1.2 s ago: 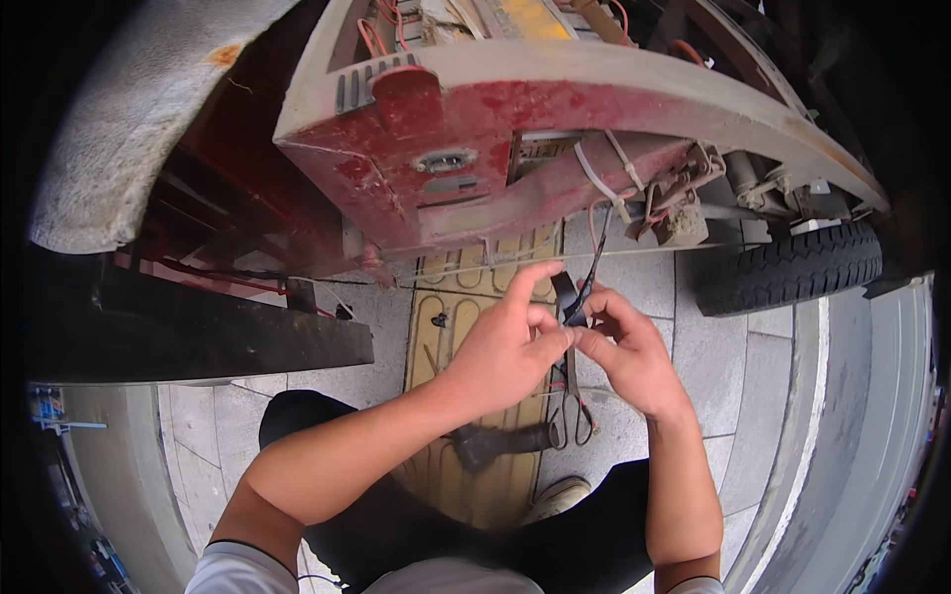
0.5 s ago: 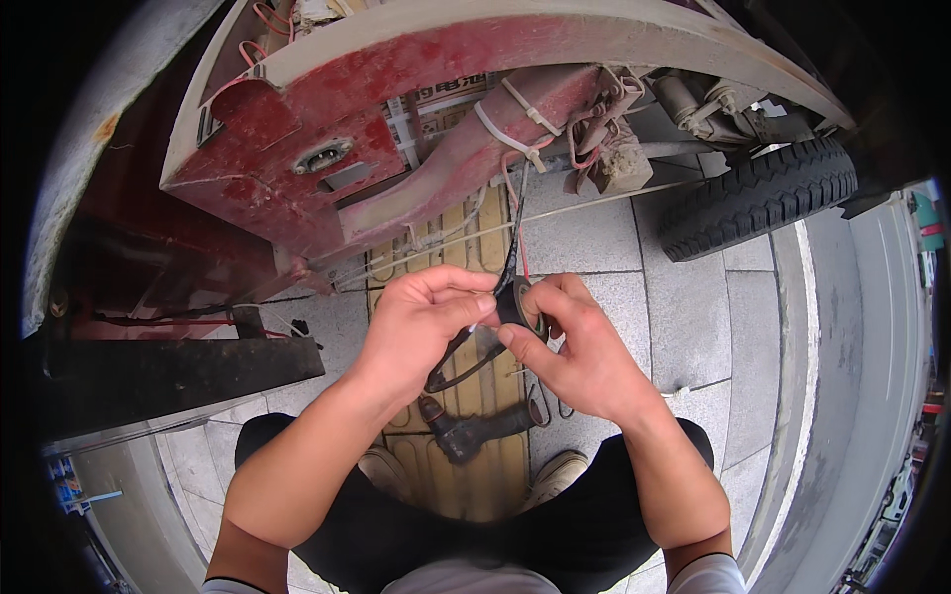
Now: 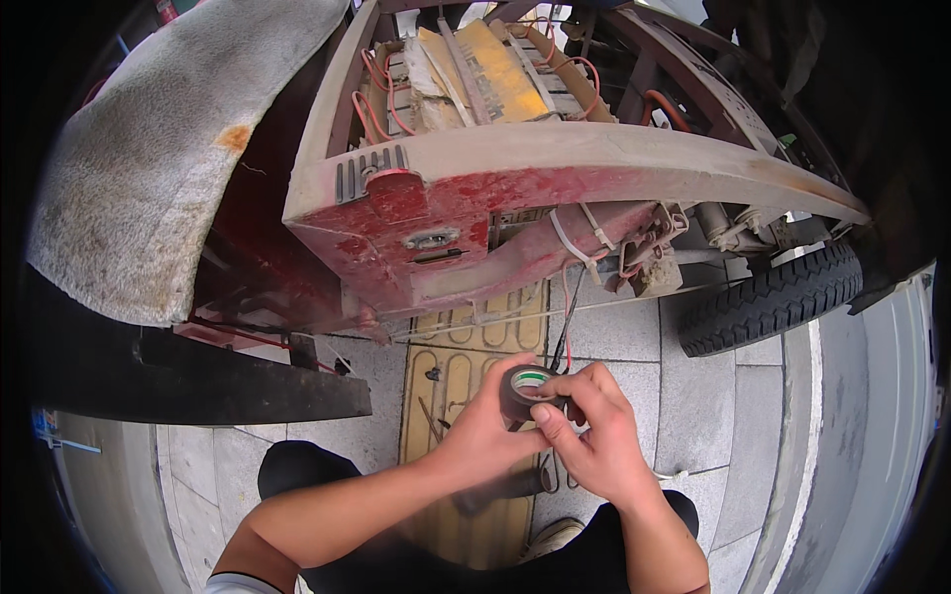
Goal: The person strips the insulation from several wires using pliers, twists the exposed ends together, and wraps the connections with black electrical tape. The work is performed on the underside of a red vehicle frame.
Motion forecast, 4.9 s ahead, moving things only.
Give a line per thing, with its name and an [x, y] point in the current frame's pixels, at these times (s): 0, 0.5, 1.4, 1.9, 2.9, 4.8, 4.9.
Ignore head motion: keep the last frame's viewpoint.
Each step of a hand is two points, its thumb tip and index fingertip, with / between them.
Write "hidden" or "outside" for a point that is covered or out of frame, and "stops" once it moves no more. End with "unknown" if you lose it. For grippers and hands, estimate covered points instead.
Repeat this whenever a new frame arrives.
black electrical tape roll: [526, 392] [533, 366] [599, 391] [600, 387] [606, 396] [610, 411] [610, 411]
black cable with spliced red wires: [554, 364] [550, 372] [581, 360] [589, 347] [546, 387] [514, 340] [514, 340]
left hand: [545, 419]/[530, 361] [518, 356]/[532, 334] [584, 368]/[575, 382] [602, 353]/[588, 372] [547, 359]/[565, 373] outside outside/[684, 593]
right hand: [541, 413]/[549, 388] [554, 396]/[549, 370] [582, 401]/[595, 377] [587, 392]/[595, 376] [598, 405]/[620, 393] [524, 492]/[521, 463] [519, 481]/[519, 461]

